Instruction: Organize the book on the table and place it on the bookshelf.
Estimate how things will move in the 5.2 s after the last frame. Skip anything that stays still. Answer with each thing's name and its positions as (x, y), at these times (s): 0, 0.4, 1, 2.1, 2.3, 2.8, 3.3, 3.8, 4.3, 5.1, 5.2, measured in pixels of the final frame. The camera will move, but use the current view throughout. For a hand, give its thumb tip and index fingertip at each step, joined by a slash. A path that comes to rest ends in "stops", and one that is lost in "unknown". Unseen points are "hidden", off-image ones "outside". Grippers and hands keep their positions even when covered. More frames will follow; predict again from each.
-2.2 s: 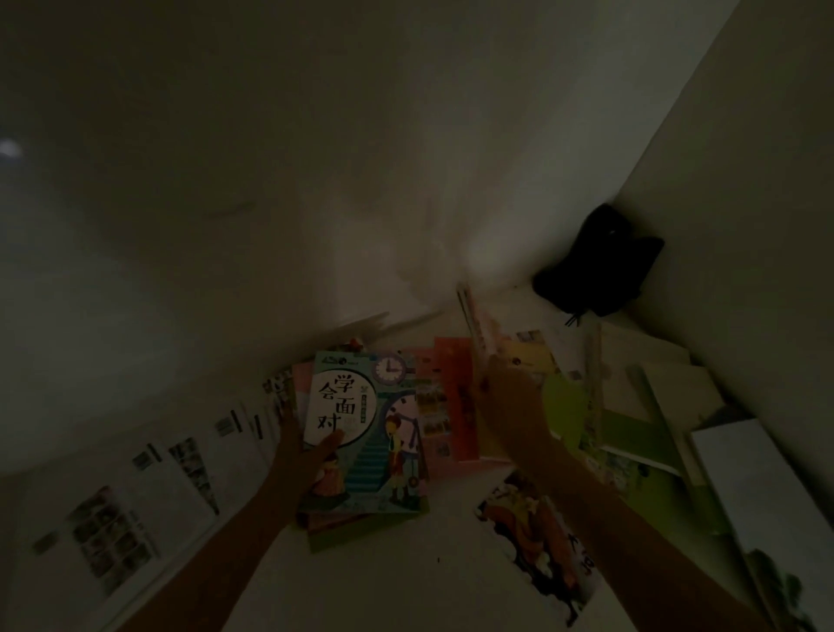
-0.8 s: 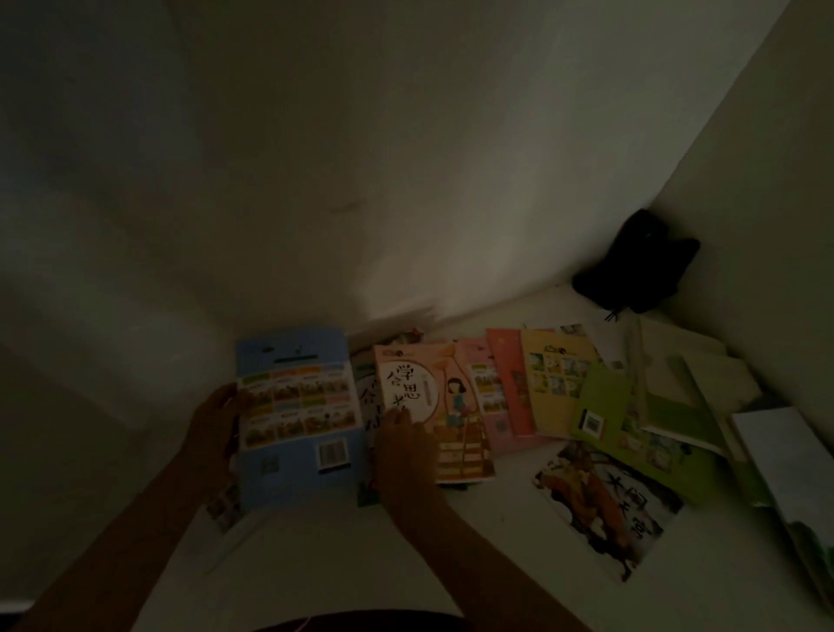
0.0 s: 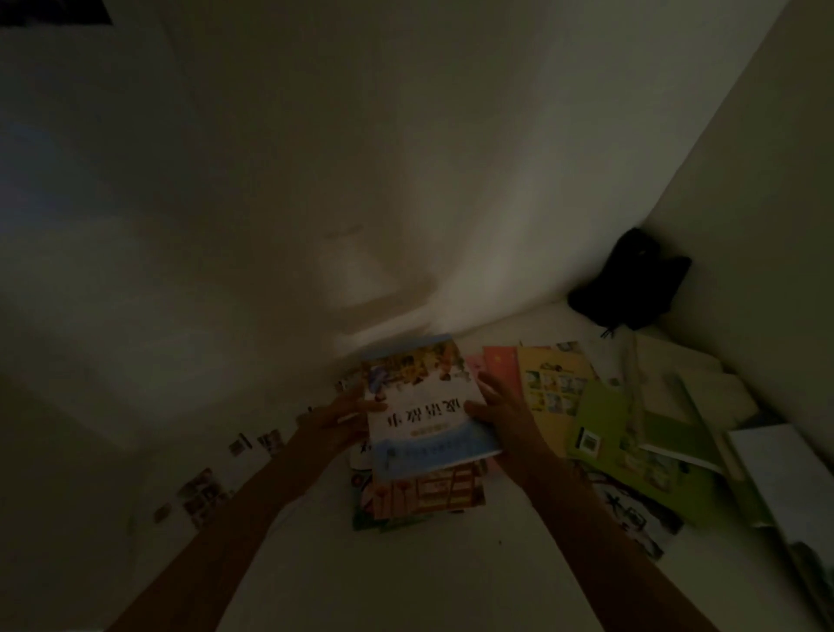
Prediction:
stack of books with teal cover: (362, 482) (362, 482) (362, 482) (345, 552) outside hidden hidden hidden hidden hidden hidden
orange book with girl on ladder: (424, 489) (424, 489) (424, 489) (419, 391) (263, 428) hidden hidden hidden hidden hidden hidden
blue idiom story book: (425, 408) (443, 443) (422, 445) (414, 500) (295, 585) hidden hidden hidden hidden hidden hidden
left hand: (369, 418)/(390, 407) (360, 421)/(349, 389) (380, 402)/(371, 424) (400, 480)/(385, 468) (246, 562)/(257, 536) unknown
right hand: (462, 405)/(470, 375) (478, 405)/(442, 385) (453, 401)/(480, 403) (445, 440)/(441, 448) (357, 485)/(351, 490) unknown

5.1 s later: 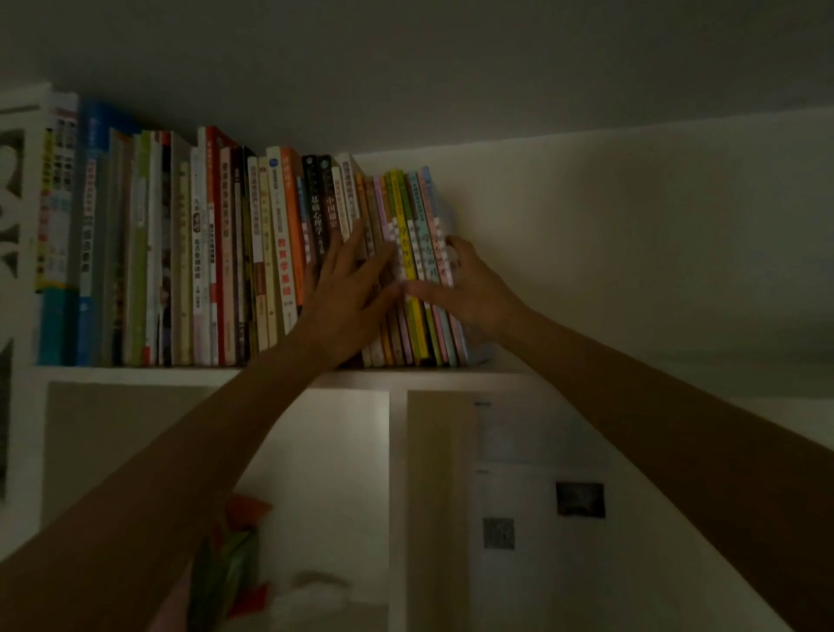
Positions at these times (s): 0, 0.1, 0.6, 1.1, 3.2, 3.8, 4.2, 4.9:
left hand: (404, 283)/(392, 231) (401, 302)/(394, 266) (348, 372)/(363, 335) outside outside outside outside outside
right hand: (405, 285)/(431, 243) (404, 298)/(432, 263) (432, 346)/(463, 295) outside outside outside outside outside

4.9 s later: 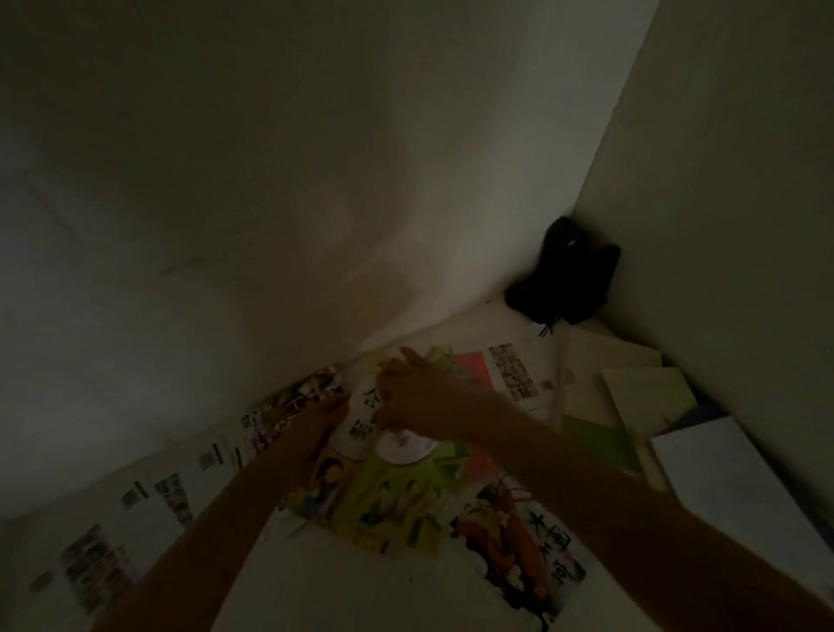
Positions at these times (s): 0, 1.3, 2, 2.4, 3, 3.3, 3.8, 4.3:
lime green book: (391, 463) (314, 487) (277, 564) (277, 564) (277, 564) hidden hidden hidden
encyclopedia with purple front and coral back: (473, 404) (422, 414) (338, 403) (288, 486) (290, 485) (282, 501) (175, 512) (184, 515)
pink idiom story book: (401, 413) (401, 413) (401, 413) (401, 413) (401, 413) (439, 419) (325, 482) (330, 507)
left hand: (343, 402)/(358, 392) (335, 452)/(299, 417) (278, 383)/(254, 373) (291, 468)/(281, 468) (292, 502)/(260, 499) (299, 507)/(282, 526) (272, 457)/(283, 501) (291, 506)/(290, 486)
right hand: (402, 420)/(385, 416) (450, 463)/(442, 432) (432, 371)/(427, 367) (388, 497)/(394, 504) (390, 465)/(428, 418) (416, 434)/(423, 410) (365, 498)/(355, 504) (358, 499)/(374, 500)

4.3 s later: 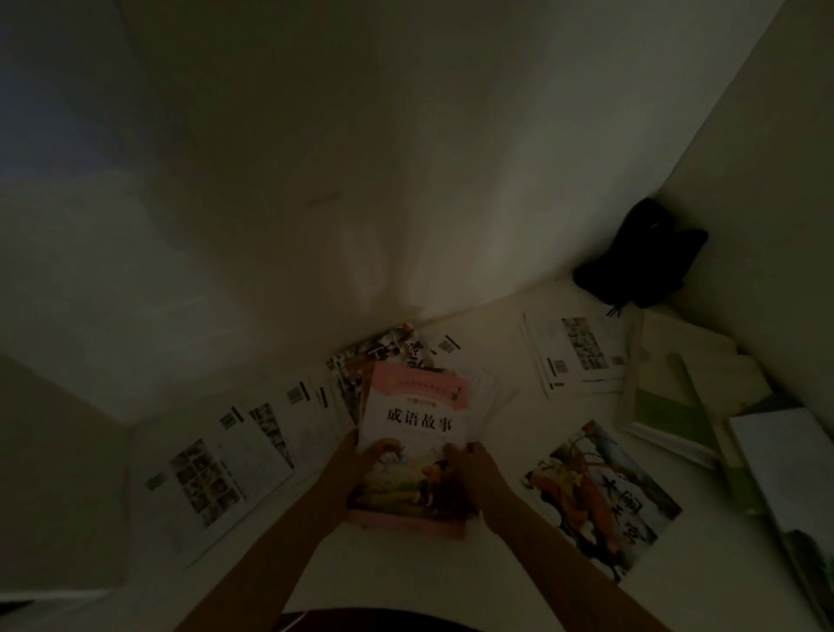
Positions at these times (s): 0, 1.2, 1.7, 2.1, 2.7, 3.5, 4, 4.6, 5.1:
bunch of picture books with 愚公移山 cover: (371, 358) (371, 358) (371, 358) (371, 358) (371, 358) (387, 384) (431, 408) (442, 411) (454, 414)

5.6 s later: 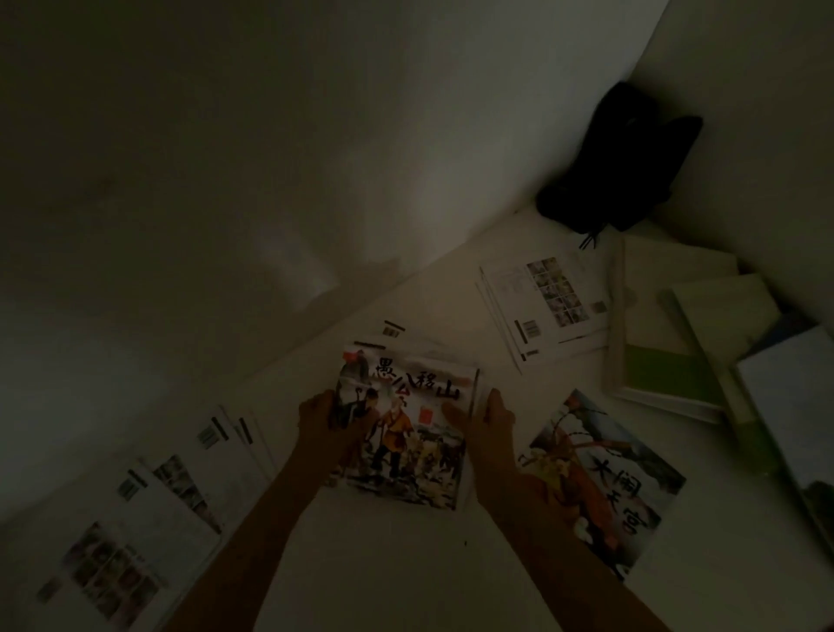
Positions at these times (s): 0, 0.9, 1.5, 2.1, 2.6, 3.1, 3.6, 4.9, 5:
bunch of picture books with 愚公移山 cover: (404, 427) (286, 511) (271, 490) (243, 532) (244, 528) (266, 531) (213, 564) (308, 464) (315, 461)
bunch of picture books with 高山流水 cover: (410, 334) (417, 431) (445, 420) (337, 506) (347, 499) (414, 503) (316, 514) (331, 506) (333, 504)
left hand: (382, 402)/(354, 420) (258, 514)/(241, 501) (241, 471)/(218, 445) (288, 481)/(253, 457) (282, 496)/(246, 472) (225, 490)/(249, 481) (190, 478)/(250, 468) (256, 474)/(254, 449) (256, 479)/(271, 462)
right hand: (432, 380)/(467, 380) (423, 404)/(452, 370) (456, 359)/(442, 356) (302, 417)/(308, 420) (377, 457)/(394, 469) (393, 451)/(390, 414) (277, 505)/(241, 464) (386, 436)/(380, 437) (385, 431)/(391, 420)

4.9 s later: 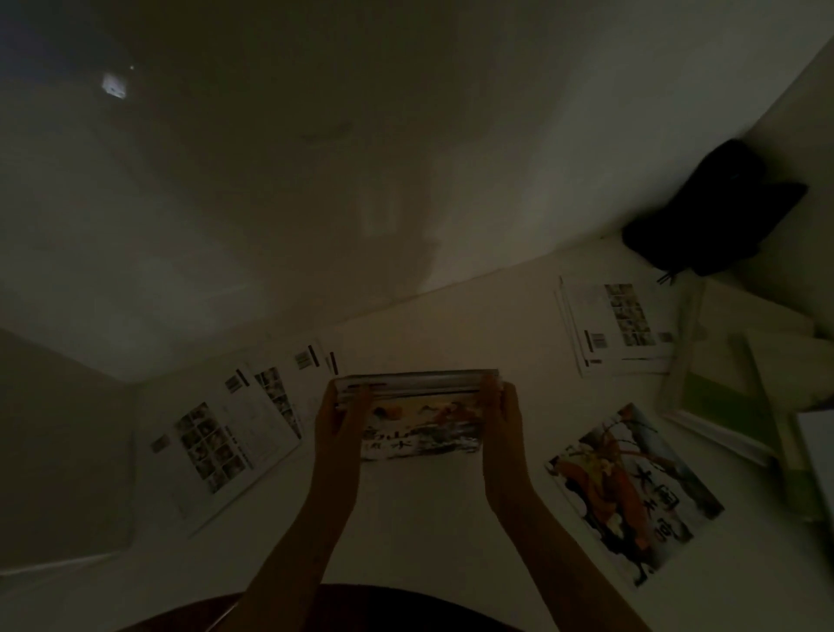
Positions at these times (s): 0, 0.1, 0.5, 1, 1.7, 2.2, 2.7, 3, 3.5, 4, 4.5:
bunch of picture books with 高山流水 cover: (420, 424) (419, 424) (420, 429) (449, 447) (461, 450) (461, 450) (461, 450) (496, 399) (486, 427) (364, 494) hidden
Monkey King picture book: (633, 493) (633, 493) (633, 493) (633, 493) (702, 506) (683, 488) (485, 459) (473, 462) (457, 532) outside hidden
left hand: (367, 381)/(356, 369) (361, 389)/(371, 382) (358, 370)/(362, 374) (432, 402)/(407, 389) (598, 468)/(569, 431) (562, 440)/(549, 450) (413, 446)/(377, 426) (438, 430)/(426, 448) (427, 469)/(415, 465) outside/(268, 607) unknown
right hand: (484, 374)/(467, 382) (482, 371)/(471, 376) (452, 397)/(475, 375) (471, 424)/(498, 419) (671, 531)/(695, 529) (644, 483)/(645, 485) (499, 457)/(529, 444) (492, 454)/(527, 454) (484, 469)/(499, 474) (427, 504)/(442, 467) unknown

